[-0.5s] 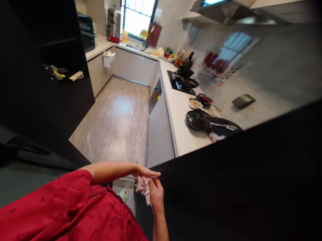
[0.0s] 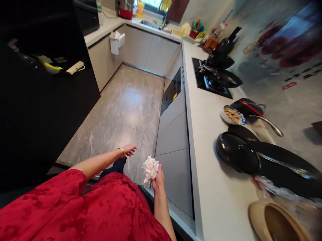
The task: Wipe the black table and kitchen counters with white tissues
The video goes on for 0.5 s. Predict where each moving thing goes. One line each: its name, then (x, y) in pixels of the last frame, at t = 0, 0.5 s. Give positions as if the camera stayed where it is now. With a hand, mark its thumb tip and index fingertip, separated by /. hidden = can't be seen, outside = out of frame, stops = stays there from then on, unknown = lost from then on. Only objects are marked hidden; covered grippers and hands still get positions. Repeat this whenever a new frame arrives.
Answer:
crumpled white tissue: (150, 169) (140, 122)
left hand: (136, 146)/(136, 149) (138, 117)/(140, 116)
right hand: (158, 162)/(155, 161) (139, 118)/(139, 120)

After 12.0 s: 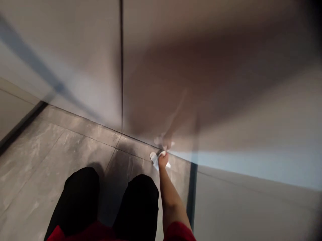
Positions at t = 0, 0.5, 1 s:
crumpled white tissue: (159, 160) (136, 134) (118, 123)
right hand: (160, 154)/(161, 153) (142, 145)/(135, 137) (113, 127)/(108, 127)

